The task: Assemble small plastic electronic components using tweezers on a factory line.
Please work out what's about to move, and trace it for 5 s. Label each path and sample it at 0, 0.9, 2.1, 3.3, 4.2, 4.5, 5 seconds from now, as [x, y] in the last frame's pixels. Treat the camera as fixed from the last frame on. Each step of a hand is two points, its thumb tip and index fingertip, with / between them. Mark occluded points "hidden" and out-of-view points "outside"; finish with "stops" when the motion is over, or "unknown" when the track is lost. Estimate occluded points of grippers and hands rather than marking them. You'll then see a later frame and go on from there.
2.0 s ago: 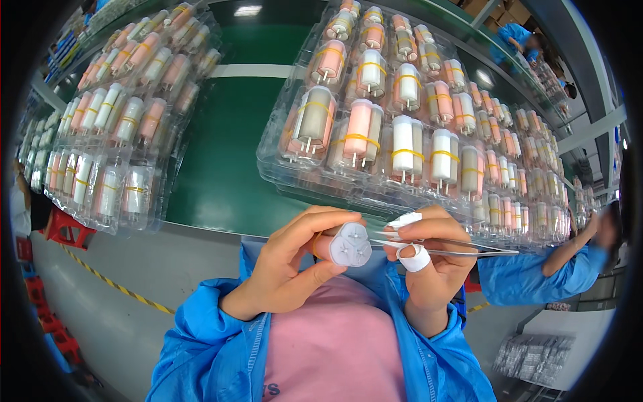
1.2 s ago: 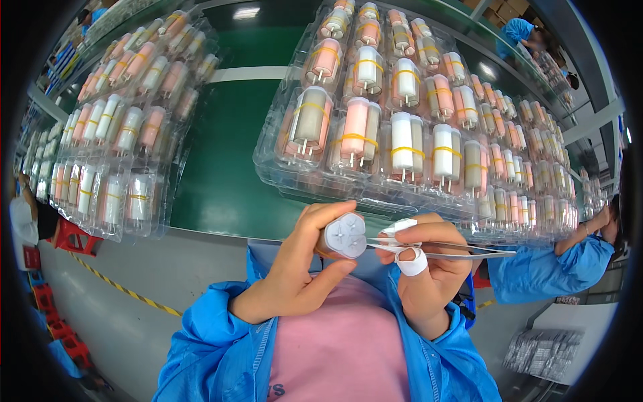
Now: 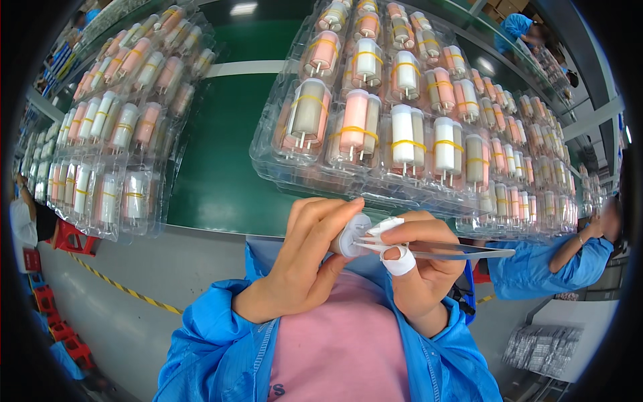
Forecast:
metal tweezers with white tips: [434, 250] [432, 250] [431, 257] [436, 246] [459, 222] [457, 220] [442, 236]
left hand: [347, 251]/[359, 200] [348, 252]/[359, 202] [352, 259]/[354, 204] [352, 268]/[357, 210] [345, 262]/[357, 206] [349, 263]/[354, 207] [354, 258]/[357, 198]
right hand: [378, 250]/[387, 233] [375, 247]/[381, 233] [372, 252]/[378, 235] [380, 242]/[384, 226] [418, 230]/[430, 201] [420, 224]/[428, 195] [396, 239]/[404, 219]

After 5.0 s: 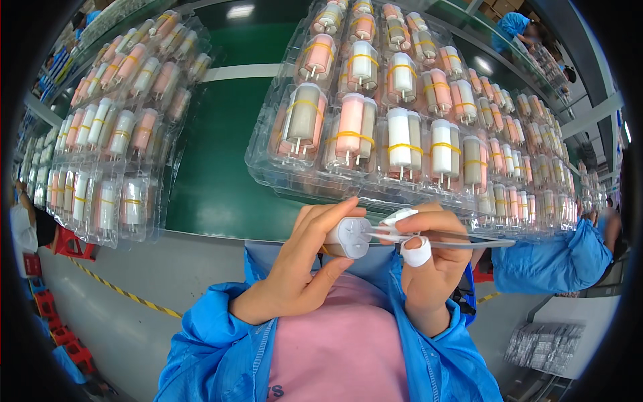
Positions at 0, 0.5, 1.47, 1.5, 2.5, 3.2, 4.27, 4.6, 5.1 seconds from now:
metal tweezers with white tips: [440, 240] [432, 246] [427, 249] [427, 246] [431, 249] [436, 243] [434, 253] [434, 257] [427, 207]
banded bundle of three plastic cylinders: [348, 237] [348, 242] [348, 240] [348, 240] [349, 240] [350, 242] [351, 245] [351, 244] [350, 250]
left hand: [352, 262]/[355, 202] [350, 258]/[356, 214] [344, 256]/[358, 213] [344, 256]/[358, 213] [346, 259]/[359, 211] [347, 259]/[361, 216] [344, 262]/[360, 219] [346, 259]/[356, 218] [343, 261]/[358, 223]
right hand: [394, 243]/[402, 224] [379, 246]/[387, 230] [374, 240]/[377, 230] [374, 238]/[377, 230] [376, 243]/[382, 232] [380, 241]/[383, 232] [379, 247]/[384, 237] [376, 247]/[379, 237] [373, 233]/[372, 228]

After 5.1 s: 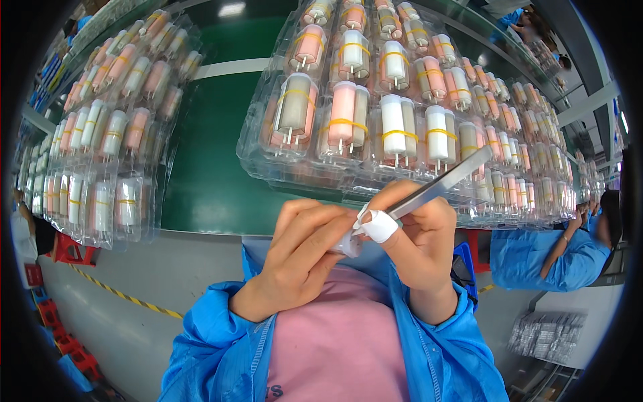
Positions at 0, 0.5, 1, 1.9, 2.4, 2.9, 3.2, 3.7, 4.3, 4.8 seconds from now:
metal tweezers with white tips: [424, 195] [434, 236] [434, 235] [433, 235] [432, 240] [421, 211] [443, 220] [437, 241] [427, 257] [429, 260]
banded bundle of three plastic cylinders: [347, 242] [340, 241] [341, 239] [338, 237] [337, 237] [346, 243] [334, 237] [334, 241] stops
left hand: [341, 254]/[354, 214] [343, 263]/[346, 212] [344, 261]/[348, 211] [347, 260]/[344, 207] [347, 261]/[344, 207] [340, 257]/[352, 214] [342, 263]/[345, 209] [344, 266]/[347, 209] [345, 261]/[345, 209] [349, 266]/[348, 212]
right hand: [369, 223]/[368, 218] [380, 237]/[385, 220] [379, 234]/[382, 220] [376, 233]/[381, 219] [373, 233]/[376, 222] [370, 225]/[371, 218] [392, 225]/[395, 212] [376, 237]/[382, 222] [359, 245]/[373, 228] [362, 248]/[375, 231]

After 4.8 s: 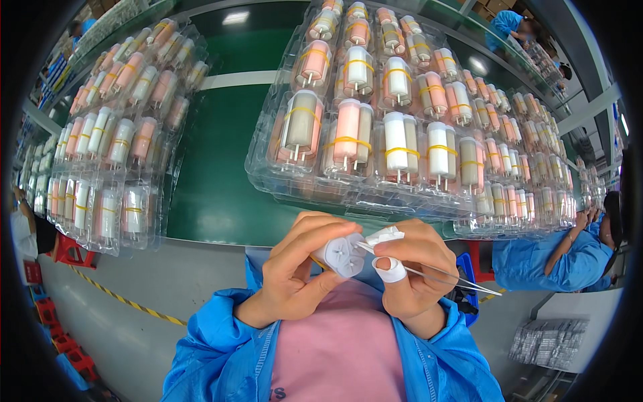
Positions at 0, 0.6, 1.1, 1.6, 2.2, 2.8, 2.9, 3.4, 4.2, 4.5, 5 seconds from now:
metal tweezers with white tips: [428, 271] [433, 262] [460, 269] [526, 267] [499, 258] [505, 248] [508, 248] [517, 243] [545, 273] [555, 276] [554, 246]
banded bundle of three plastic cylinders: [341, 255] [335, 248] [333, 245] [475, 42] [423, 28] [427, 36] [427, 36] [427, 36] [427, 36] [427, 36] hidden
clear plastic tray of cylinder bundles: [498, 156] [498, 156] [498, 156] [498, 156] [498, 156] [498, 156] [498, 156] [498, 147] [524, 153] [526, 149] [486, 98]
left hand: [352, 277]/[351, 225] [345, 272]/[345, 215] [343, 271]/[335, 207] [454, 79]/[453, 15] [431, 37]/[412, 22] [442, 68]/[437, 63] [441, 72]/[435, 69] [461, 62]/[452, 56] [491, 47]/[483, 42] [490, 32]/[480, 30] outside
right hand: [364, 259]/[377, 244] [378, 255]/[389, 240] [424, 264]/[424, 248] [516, 254]/[511, 248] [498, 250]/[497, 247] [505, 245]/[495, 241] [505, 244]/[496, 241] [504, 233]/[504, 243] [529, 262]/[533, 248] [541, 263]/[542, 259] [525, 237]/[533, 221]

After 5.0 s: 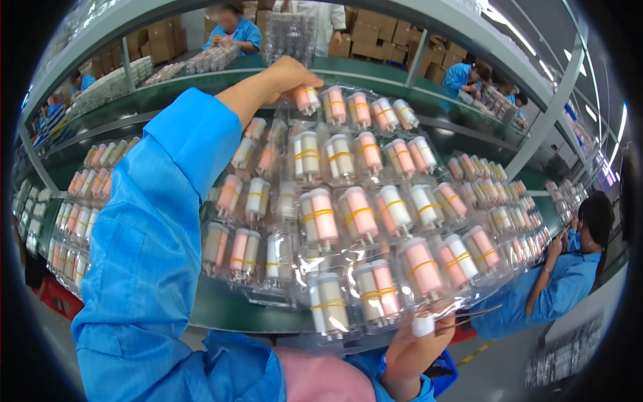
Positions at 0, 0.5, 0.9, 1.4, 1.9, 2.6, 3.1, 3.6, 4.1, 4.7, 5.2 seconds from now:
metal tweezers with white tips: [464, 316] [345, 321] [385, 299] [422, 274] [371, 302] [433, 303] [448, 332] [463, 360] [476, 388] outside outside
clear plastic tray of cylinder bundles: [372, 196] [300, 190] [300, 201] [305, 197] [283, 188] [282, 181] stops
clear plastic tray of cylinder bundles: hidden [422, 233] [422, 233] [422, 233] [422, 233] [403, 235] [408, 240] [420, 307] [429, 327] [438, 335] [443, 342]
left hand: [322, 85]/[314, 86] [272, 105]/[262, 109] [240, 114]/[231, 108] [227, 312]/[192, 234] [173, 266]/[163, 229] [320, 357]/[331, 345] [326, 357]/[338, 345] [342, 351]/[343, 326] [373, 313]/[366, 284] [386, 341]/[376, 280] [396, 347]/[386, 282]
right hand: [417, 317]/[435, 298] [312, 324]/[318, 307] [375, 340]/[370, 326] [394, 279]/[398, 262] [352, 299]/[371, 274] [415, 293]/[426, 300] [415, 297]/[419, 308] [442, 363]/[447, 361] [454, 383]/[469, 368] [456, 397]/[478, 379] [472, 401]/[494, 381]

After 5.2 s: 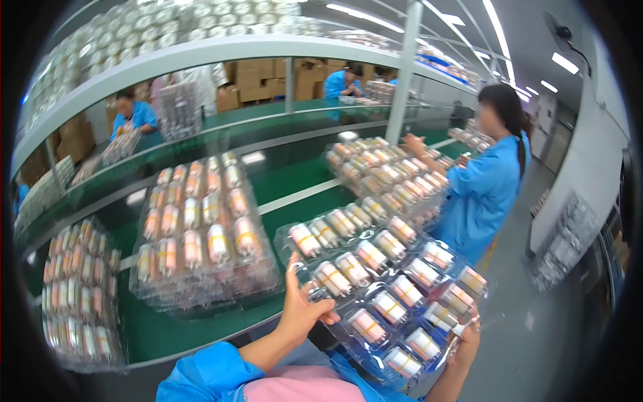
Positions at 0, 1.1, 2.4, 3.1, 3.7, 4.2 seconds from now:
metal tweezers with white tips: [468, 327] hidden [133, 268] [99, 328] [116, 356] [330, 216]
clear plastic tray of cylinder bundles: [382, 286] [123, 211] [74, 286] [64, 291] stops
left hand: [334, 304]/[297, 256] [54, 253]/[40, 220] [53, 323]/[45, 310] unknown
right hand: [463, 327]/[473, 300] [231, 228]/[228, 203] [127, 271]/[120, 278] [85, 345]/[87, 323] [112, 370]/[108, 367] [337, 212]/[326, 209]

